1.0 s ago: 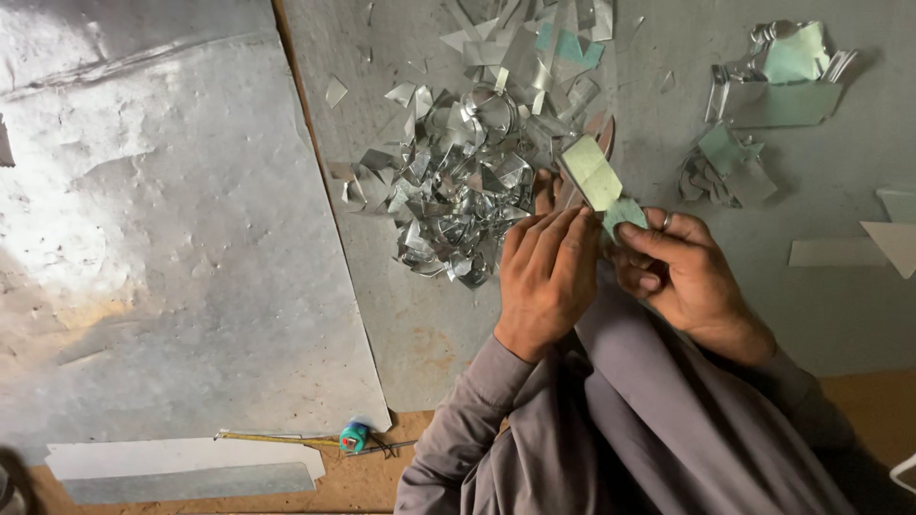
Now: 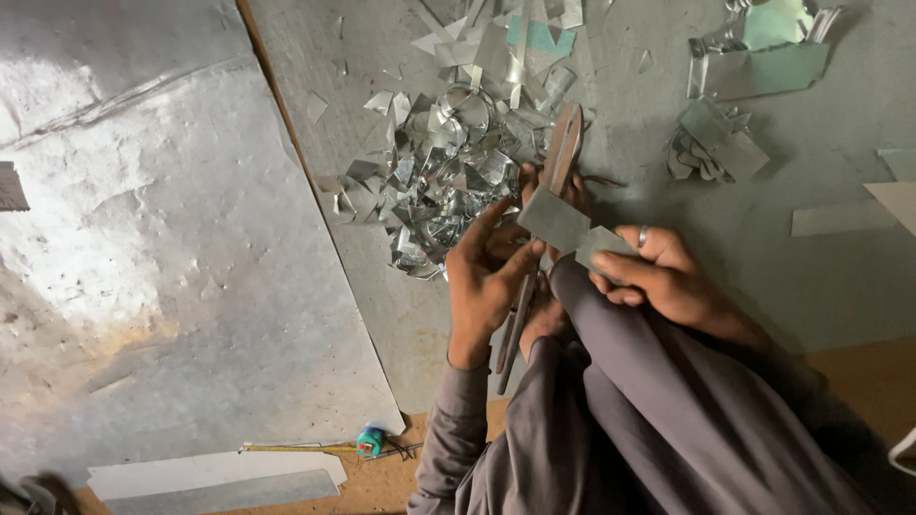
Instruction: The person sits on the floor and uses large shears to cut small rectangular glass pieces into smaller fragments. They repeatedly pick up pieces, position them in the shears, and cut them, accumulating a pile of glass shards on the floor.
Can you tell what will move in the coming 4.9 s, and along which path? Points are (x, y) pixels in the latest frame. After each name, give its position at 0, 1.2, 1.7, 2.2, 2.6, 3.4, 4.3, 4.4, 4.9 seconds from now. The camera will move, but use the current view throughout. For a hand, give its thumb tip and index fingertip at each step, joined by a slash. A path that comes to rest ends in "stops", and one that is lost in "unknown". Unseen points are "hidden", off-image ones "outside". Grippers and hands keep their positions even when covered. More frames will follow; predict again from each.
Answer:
large metal shears: (540, 229) (567, 205) (569, 211) (576, 214) (577, 216) (574, 218) (611, 204) (599, 205) (581, 197)
small notched sheet metal piece: (572, 232) (626, 191) (719, 107) (741, 116) (712, 115) stops
rectangular sheet metal strip: (842, 219) (842, 219) (842, 219) (842, 219) (803, 209) (792, 224) (686, 208) (677, 207) (595, 195)
left hand: (534, 245)/(515, 209) (561, 235)/(553, 219) (546, 246)/(548, 243) (543, 246)/(547, 244) (539, 250)/(542, 248) (538, 251)/(541, 249) (655, 238)/(677, 172) (652, 239)/(669, 177) (607, 253)/(605, 185)
right hand: (605, 258)/(599, 271) (624, 226)/(630, 187) (703, 146)/(728, 107) (724, 158)/(751, 119) (808, 222)/(809, 182) (797, 230)/(808, 220) (621, 223)/(636, 183) (619, 226)/(629, 189) (631, 278)/(613, 215)

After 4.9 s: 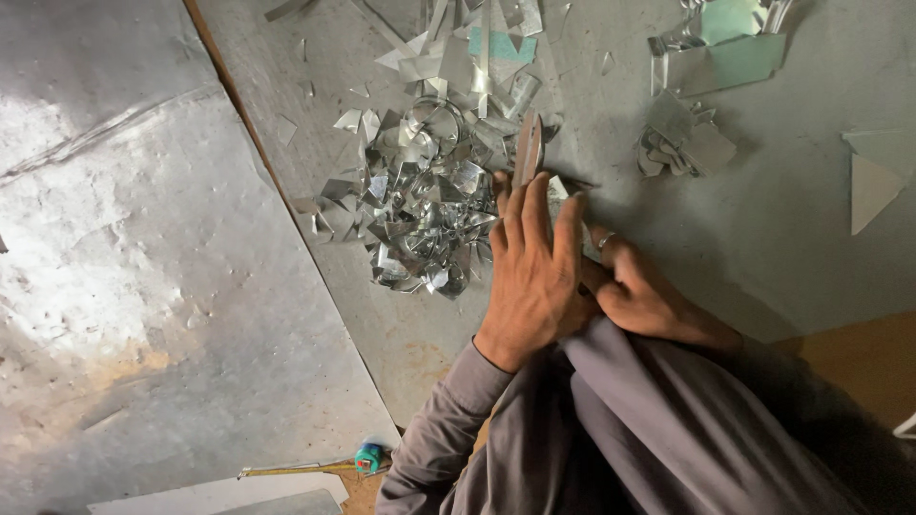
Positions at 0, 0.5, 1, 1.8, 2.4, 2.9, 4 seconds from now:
large metal shears: (521, 215) (513, 216) (524, 228) (533, 226) (539, 230) stops
rectangular sheet metal strip: (564, 200) (568, 242) (574, 90) (521, 167) (530, 169) (527, 168) (526, 182)
left hand: (577, 259)/(569, 192) (570, 276)/(540, 201) (515, 331)/(494, 305) (529, 344)/(493, 299) (523, 334)/(508, 313) (523, 331)/(507, 313) (527, 351)/(495, 300)
right hand: (610, 280)/(588, 218) (580, 276)/(570, 236) (580, 132)/(605, 135) (556, 208)/(569, 210) (562, 209)/(579, 209) (566, 207)/(585, 208) (576, 180)/(577, 184)

